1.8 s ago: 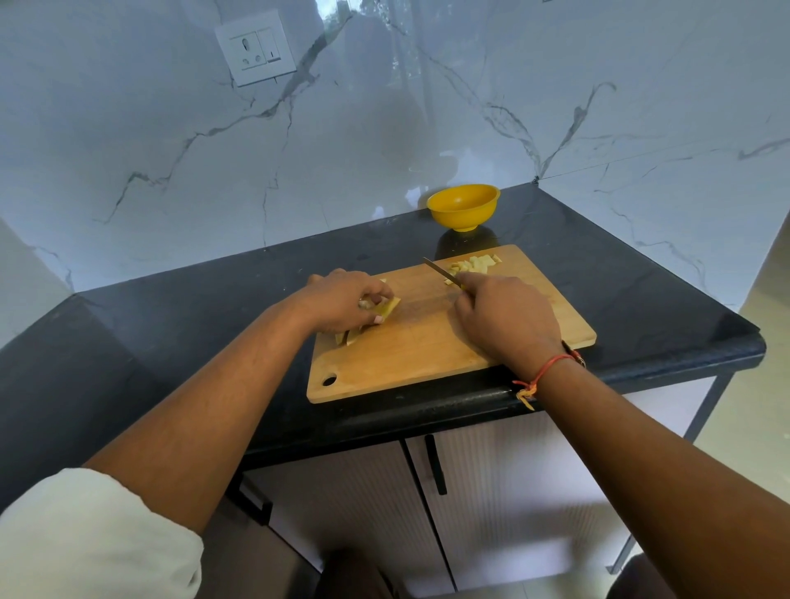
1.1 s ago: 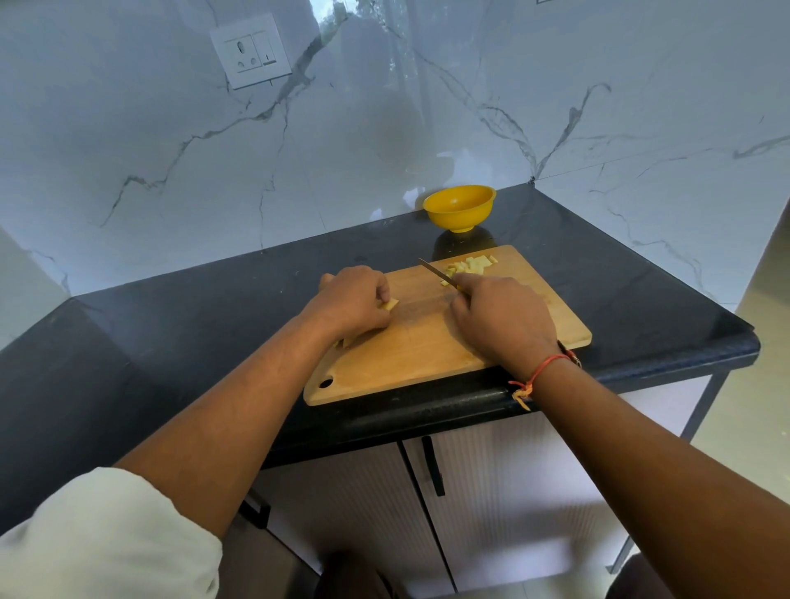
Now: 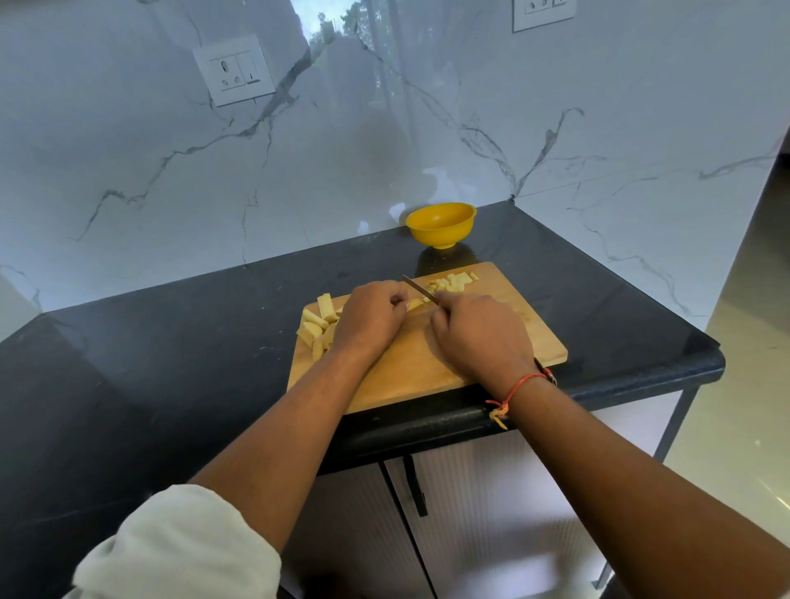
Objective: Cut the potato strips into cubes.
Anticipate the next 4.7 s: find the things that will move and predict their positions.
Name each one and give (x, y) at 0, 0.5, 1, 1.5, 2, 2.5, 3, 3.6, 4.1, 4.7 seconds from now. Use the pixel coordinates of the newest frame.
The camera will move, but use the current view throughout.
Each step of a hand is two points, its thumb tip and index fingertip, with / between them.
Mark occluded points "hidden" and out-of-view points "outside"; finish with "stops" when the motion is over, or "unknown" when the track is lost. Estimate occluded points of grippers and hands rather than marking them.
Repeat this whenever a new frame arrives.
small kitchen knife: (427, 294) (418, 305) (415, 305) (423, 314) (427, 305) (415, 304) (423, 315) (423, 301) (410, 307) (425, 315)
left hand: (408, 300)/(412, 301) (400, 304)/(401, 298) (398, 302)/(400, 301) (399, 302)/(400, 301) (399, 304)/(402, 292) (399, 304)/(399, 298) stops
right hand: (437, 298)/(433, 290) (424, 306)/(425, 308) (423, 307)/(421, 307) (442, 320)/(429, 309) (435, 306)/(442, 312) (421, 306)/(421, 304) (436, 322)/(427, 317) (435, 303)/(426, 295) (420, 313)/(415, 307) (450, 321)/(426, 300)

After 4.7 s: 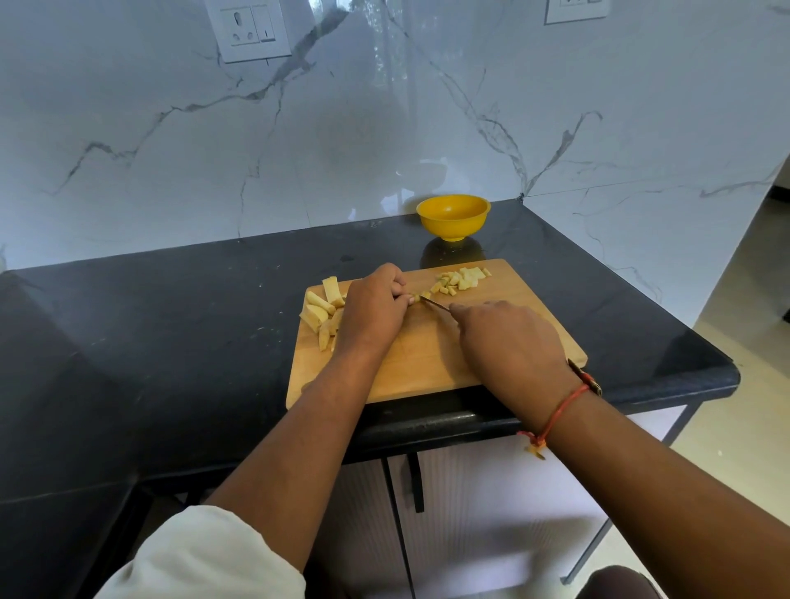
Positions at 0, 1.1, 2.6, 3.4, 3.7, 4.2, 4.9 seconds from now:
small kitchen knife: (442, 308) (424, 304) (435, 294) (432, 296) (433, 296) (432, 299) (422, 307)
pale potato strip: hidden hidden hidden (385, 317) (395, 311) (408, 301) (404, 304)
left hand: (411, 293)/(406, 285) (408, 295)/(399, 286) (365, 268)/(379, 257) (383, 305)/(390, 307) (389, 309)/(397, 297) (405, 299)/(406, 298) (401, 295)/(404, 299)
right hand: (468, 316)/(442, 292) (432, 309)/(431, 311) (442, 300)/(440, 292) (440, 303)/(439, 299) (439, 303)/(438, 298) (439, 304)/(436, 299) (430, 306)/(417, 301)

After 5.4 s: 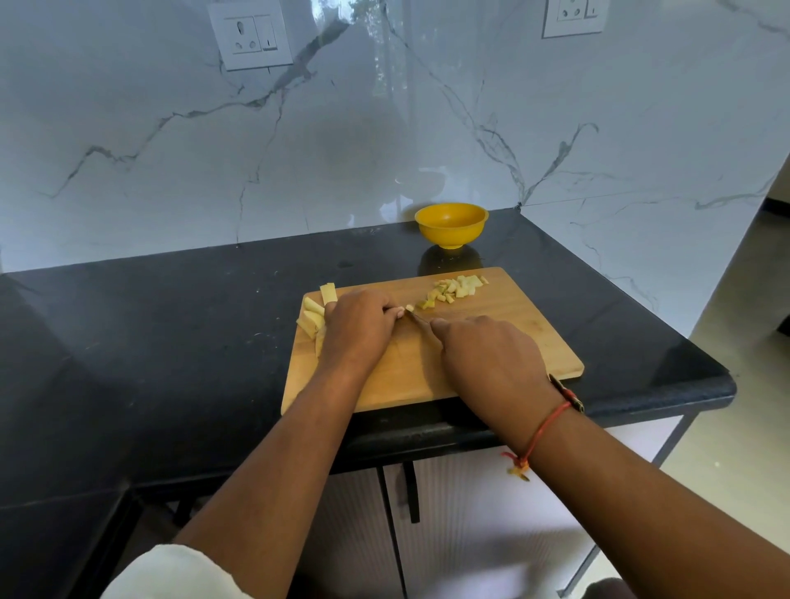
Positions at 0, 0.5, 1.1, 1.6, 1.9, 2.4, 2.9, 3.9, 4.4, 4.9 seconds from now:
small kitchen knife: (423, 322) (428, 313) (415, 315) (425, 323) (423, 313) (410, 315) (421, 321) (417, 322) (422, 313) (407, 316)
pale potato strip: (406, 309) (402, 310) (398, 313) (400, 310) (400, 311) (395, 315) (398, 311) (396, 313) stops
left hand: (401, 302)/(400, 313) (397, 305)/(400, 312) (399, 310)/(389, 296) (401, 308)/(389, 295) (399, 314)/(393, 293) (397, 310)/(387, 295) stops
right hand: (451, 330)/(426, 309) (441, 316)/(425, 298) (418, 317)/(414, 315) (452, 331)/(427, 304) (436, 316)/(422, 302) (415, 316)/(408, 312) (449, 328)/(421, 308) (430, 332)/(416, 320) (437, 317)/(418, 297) (414, 318)/(408, 314)

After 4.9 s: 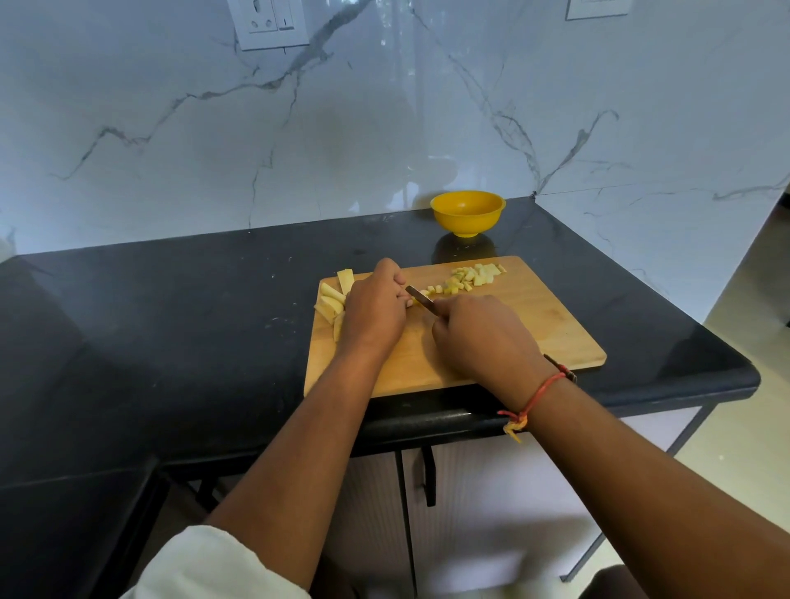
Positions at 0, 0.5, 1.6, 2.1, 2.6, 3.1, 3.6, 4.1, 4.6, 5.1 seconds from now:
small kitchen knife: (427, 303) (439, 314) (469, 279) (460, 283) (444, 289) (445, 289) (446, 288) (448, 287) (449, 286) (439, 296)
pale potato strip: hidden hidden hidden hidden hidden (363, 310) (380, 283) (400, 260) (409, 308) (407, 312)
left hand: (407, 289)/(403, 283) (405, 287)/(402, 282) (422, 295)/(422, 288) (421, 288)/(422, 279) (379, 318)/(371, 299) (367, 321)/(368, 292) (385, 283)/(379, 288) (398, 257)/(401, 255) (404, 294)/(406, 291) (410, 305)/(404, 300)
right hand: (434, 305)/(427, 301) (461, 326)/(436, 303) (481, 280)/(474, 298) (470, 291)/(463, 282) (458, 298)/(451, 279) (458, 299)/(451, 278) (458, 297)/(451, 278) (461, 295)/(453, 280) (460, 295)/(455, 285) (447, 303)/(444, 294)

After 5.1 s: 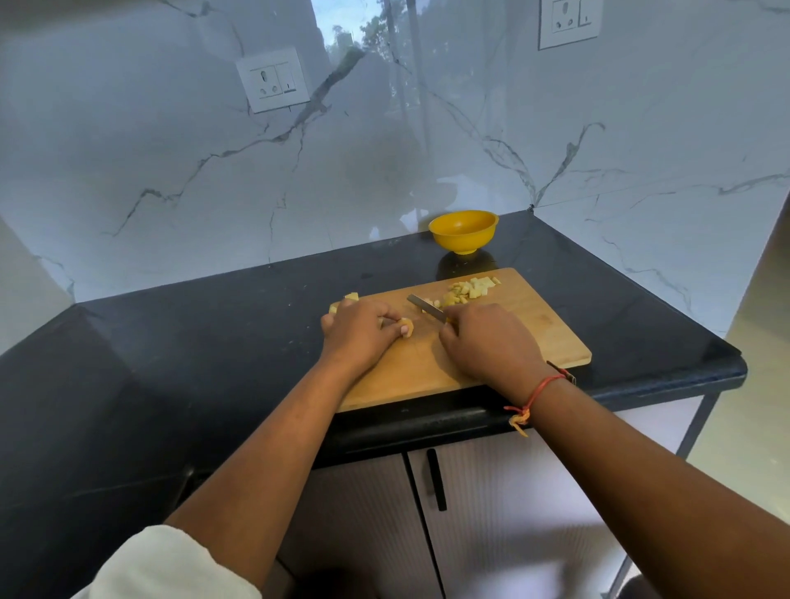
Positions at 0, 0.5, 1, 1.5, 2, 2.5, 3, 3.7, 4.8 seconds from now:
small kitchen knife: (432, 310) (413, 321) (406, 319) (415, 333) (423, 342) (438, 318) stops
right hand: (438, 316)/(438, 308) (420, 323)/(414, 312) (418, 336)/(414, 328) (425, 356)/(419, 343) (448, 369)/(422, 333) (442, 327)/(442, 315) (445, 326)/(443, 310) (439, 327)/(435, 312) (448, 320)/(436, 307)

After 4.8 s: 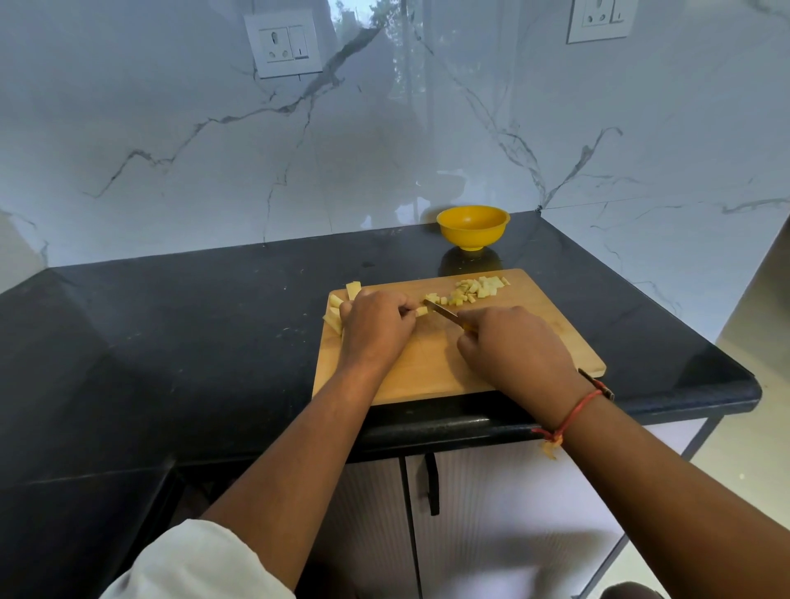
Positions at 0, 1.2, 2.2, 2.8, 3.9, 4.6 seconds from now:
small kitchen knife: (451, 316) (444, 321) (435, 324) (442, 318) (439, 315) (433, 317)
pale potato strip: hidden hidden hidden hidden (393, 325) (411, 317)
left hand: (414, 303)/(420, 305) (412, 305)/(417, 302) (410, 309)/(410, 306) (401, 291)/(407, 286) (390, 329)/(405, 318) (411, 308)/(410, 305)
right hand: (461, 320)/(446, 305) (463, 332)/(442, 309) (445, 334)/(437, 327) (458, 326)/(441, 300) (449, 321)/(444, 303) (440, 323)/(436, 303)

